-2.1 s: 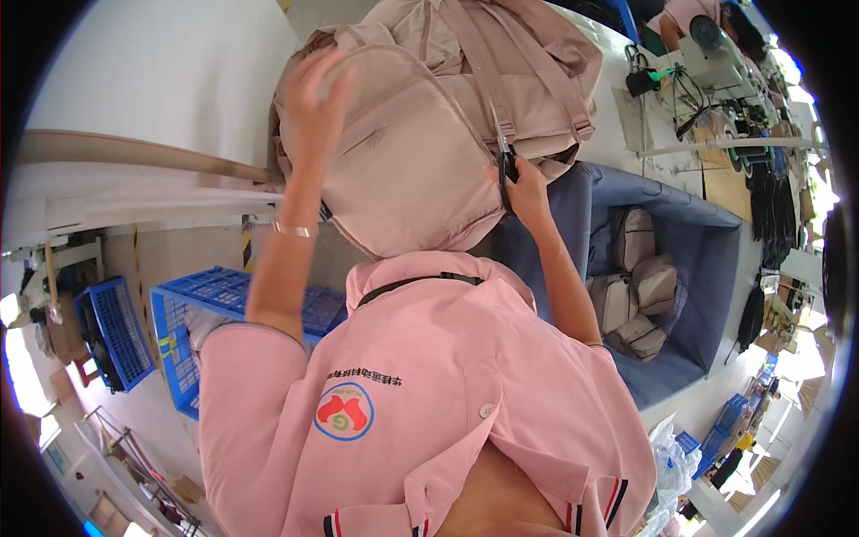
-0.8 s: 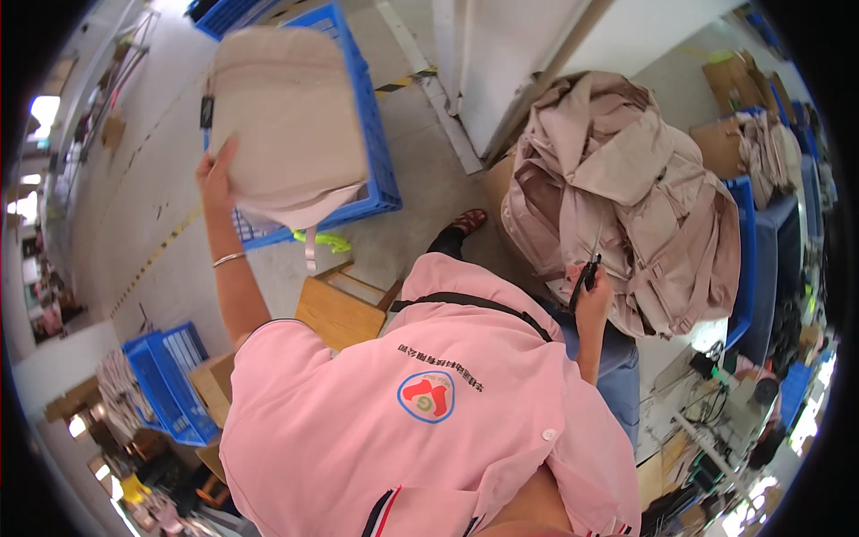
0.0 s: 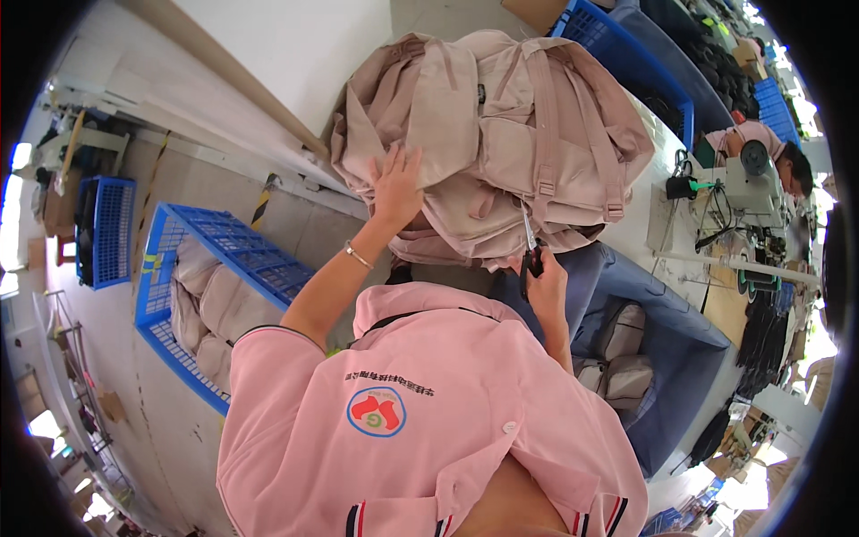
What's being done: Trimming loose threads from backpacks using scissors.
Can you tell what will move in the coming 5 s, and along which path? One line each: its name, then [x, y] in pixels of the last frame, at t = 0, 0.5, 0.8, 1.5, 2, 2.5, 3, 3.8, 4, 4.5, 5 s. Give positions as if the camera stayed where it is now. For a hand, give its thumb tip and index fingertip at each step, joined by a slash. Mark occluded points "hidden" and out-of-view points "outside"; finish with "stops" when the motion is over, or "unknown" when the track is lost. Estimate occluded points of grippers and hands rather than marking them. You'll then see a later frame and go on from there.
black-handled scissors: [530, 247] [553, 239] [570, 241] [547, 249] [536, 238] [536, 237] [532, 229] [517, 237] [521, 224] [518, 220] [520, 211]
beige-pink backpack: [440, 114] [350, 116] [451, 156] [445, 189] [445, 194] [445, 194] [445, 193] [431, 187] stops
left hand: [420, 184]/[417, 151] [330, 198]/[324, 162] [393, 258]/[393, 237] [397, 238]/[396, 231] [397, 244]/[398, 238] [398, 244]/[399, 241] [392, 260]/[385, 274] [515, 144]/[522, 141] [516, 143]/[523, 140] [517, 142]/[523, 140] [518, 144]/[530, 140]
right hand: [512, 260]/[534, 264] [534, 241]/[535, 244] [557, 241]/[537, 250] [521, 261]/[535, 268] [510, 249]/[543, 262] [515, 242]/[538, 259] [510, 236]/[534, 252] [495, 247]/[522, 253] [496, 235]/[527, 244] [493, 230]/[518, 249] [495, 218]/[522, 238]

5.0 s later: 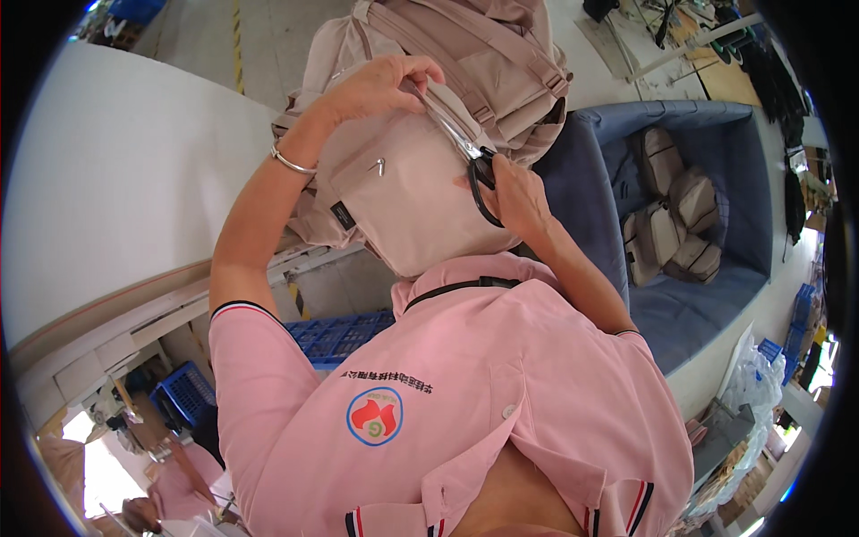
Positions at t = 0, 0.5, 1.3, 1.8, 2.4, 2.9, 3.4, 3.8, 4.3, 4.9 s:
black-handled scissors: [474, 157] [466, 142] [465, 135] [464, 135] [477, 147] [505, 171] [544, 165] [593, 138] [495, 166] [478, 189]
beige-pink backpack: [407, 177] [405, 179] [408, 184] [409, 183] [417, 184] [415, 169] [405, 163] [425, 267] [404, 239] [393, 249]
left hand: [417, 107]/[424, 93] [406, 97]/[409, 88] [414, 96]/[417, 71] [413, 97]/[416, 65] [403, 99]/[376, 67] [383, 259]/[380, 257] [331, 270]/[314, 260] [265, 276]/[256, 262] [300, 194]/[305, 182] [296, 208]/[304, 195]
right hand: [458, 184]/[497, 177] [449, 170]/[491, 162] [447, 161]/[490, 155] [443, 163]/[489, 152] [460, 164]/[495, 166] [489, 178]/[506, 190] [531, 172]/[531, 189] [560, 136]/[569, 125] [502, 198]/[522, 159] [486, 218]/[515, 185]

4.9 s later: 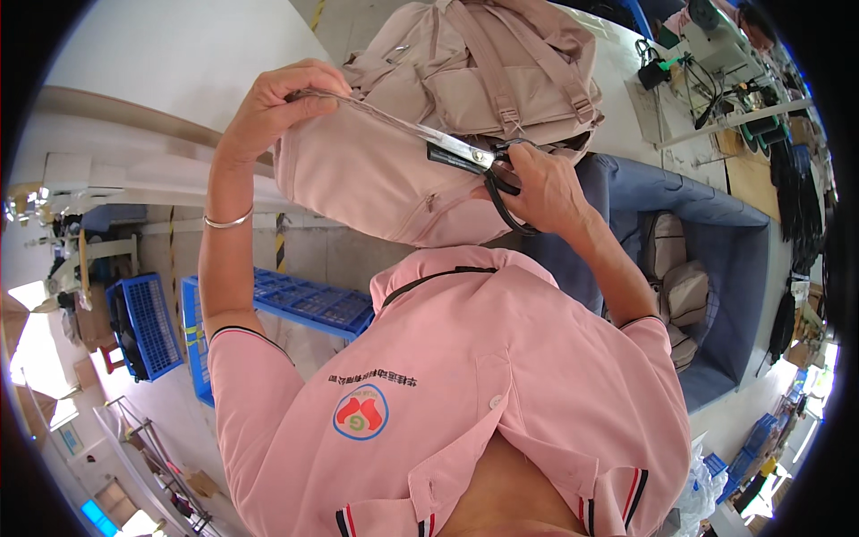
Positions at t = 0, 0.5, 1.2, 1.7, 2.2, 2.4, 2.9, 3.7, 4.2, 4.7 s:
black-handled scissors: [485, 162] [482, 160] [503, 174] [526, 201] [547, 179] [549, 177] [532, 175] [413, 224] [440, 192] [456, 207]
beige-pink backpack: [392, 175] [392, 176] [404, 197] [407, 204] [417, 187] [418, 180] [411, 203] [372, 269] [225, 398] [294, 354]
left hand: [328, 106]/[340, 97] [339, 112]/[348, 104] [353, 142]/[361, 132] [343, 173]/[345, 143] [353, 138]/[361, 111] [363, 127]/[371, 102] [351, 192]/[357, 154] [322, 311]/[313, 276] [208, 475]/[203, 469] [243, 391]/[241, 393]
right hand: [483, 190]/[519, 172] [487, 184]/[515, 167] [501, 201]/[537, 182] [501, 227]/[501, 207] [524, 213]/[513, 193] [522, 210]/[514, 186] [503, 211]/[522, 184] [418, 259]/[431, 213] [433, 215]/[448, 200] [445, 232]/[476, 210]

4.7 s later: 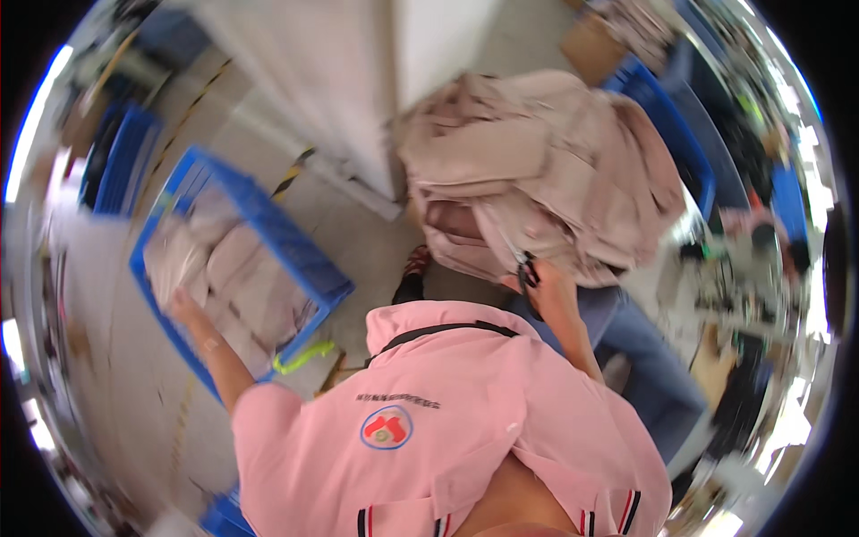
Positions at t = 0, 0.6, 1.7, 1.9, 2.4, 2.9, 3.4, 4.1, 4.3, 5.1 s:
black-handled scissors: [523, 267] [567, 323] [629, 316] [577, 297] [580, 280] [578, 275] [574, 248] [569, 249] [573, 271] [580, 283]
beige-pink backpack: [597, 181] [592, 199] [550, 205] [516, 202] [520, 215] [527, 211] [523, 208] [519, 207] [522, 208] [512, 167]
left hand: [183, 285]/[179, 285] [556, 224]/[593, 202] [498, 74]/[501, 53] [495, 112]/[495, 104] [585, 197]/[585, 198] [582, 188]/[579, 185] [584, 189]/[581, 183] [583, 187]/[581, 184] [575, 144]/[576, 135] [447, 147]/[444, 144]
right hand: [504, 280]/[535, 280] [549, 323]/[561, 344] [625, 306]/[606, 297] [561, 289]/[562, 289] [560, 276]/[564, 281] [562, 277]/[575, 288] [554, 256]/[578, 272] [555, 260]/[565, 275] [562, 261]/[563, 284] [581, 271]/[559, 279]

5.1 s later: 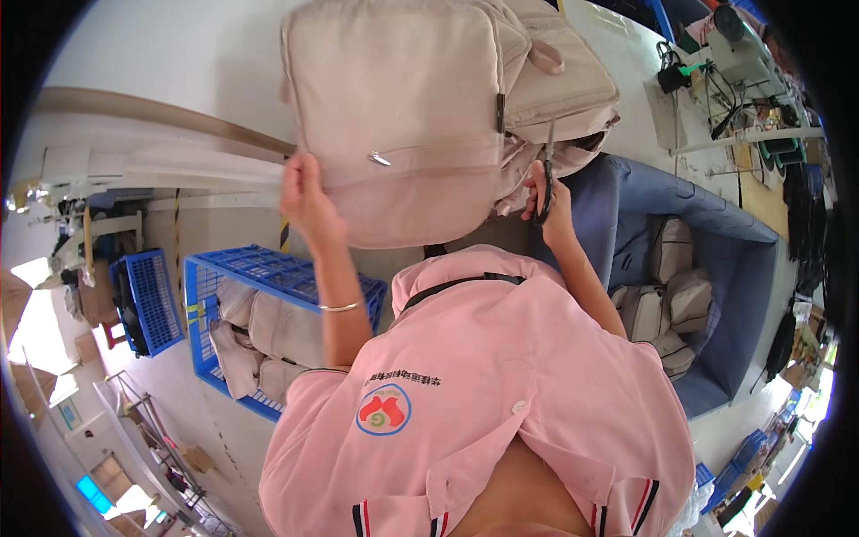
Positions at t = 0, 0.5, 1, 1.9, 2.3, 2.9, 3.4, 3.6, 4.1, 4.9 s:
black-handled scissors: [548, 177] [594, 173] [533, 165] [510, 166] [508, 161] [506, 160] [506, 165] [506, 165] [506, 149] [541, 164]
beige-pink backpack: [396, 118] [400, 135] [423, 141] [418, 148] [419, 149] [418, 146] [414, 148] [415, 148] [416, 144] [425, 138]
left hand: [308, 156]/[310, 153] [408, 50]/[409, 50] [440, 58]/[431, 58] [434, 63]/[426, 62] [435, 68]/[429, 68] [437, 66]/[430, 68] [435, 69]/[431, 71] [435, 68]/[431, 70] [435, 65]/[431, 66] [385, 191]/[384, 186]
right hand: [538, 165]/[526, 185] [566, 162]/[576, 153] [516, 182]/[533, 180] [491, 189]/[535, 183] [490, 184]/[531, 178] [484, 182]/[525, 178] [483, 186]/[524, 178] [484, 185]/[525, 180] [487, 171]/[526, 169] [527, 150]/[526, 162]

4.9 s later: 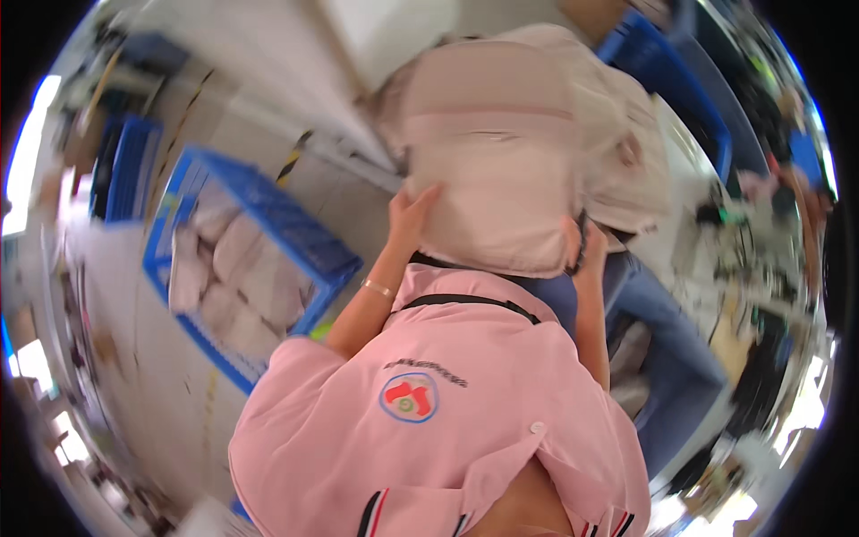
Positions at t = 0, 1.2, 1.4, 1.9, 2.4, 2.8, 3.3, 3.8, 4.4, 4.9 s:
black-handled scissors: [581, 235] [560, 247] [566, 261] [584, 290] [608, 293] [587, 279] [568, 301] [572, 282] stops
beige-pink backpack: [494, 158] [253, 272] stops
beige-pink backpack: hidden [472, 115] [472, 115] [489, 79] [517, 104] [521, 198] [533, 205] stops
left hand: [433, 186]/[432, 180] [337, 224]/[333, 213] [456, 161]/[454, 129] [467, 102]/[455, 100] [392, 93]/[392, 79] [437, 245]/[442, 241] [488, 265]/[486, 272] [489, 267]/[489, 276] [490, 269]/[492, 278] [493, 271]/[496, 280]
right hand: [577, 217]/[569, 226] [540, 242]/[548, 263] [550, 257]/[558, 274] [568, 288]/[574, 309] [595, 285]/[581, 296] [567, 276]/[560, 274] [547, 303]/[561, 312] [548, 288]/[568, 302] [552, 284]/[572, 304] [557, 281]/[567, 302]

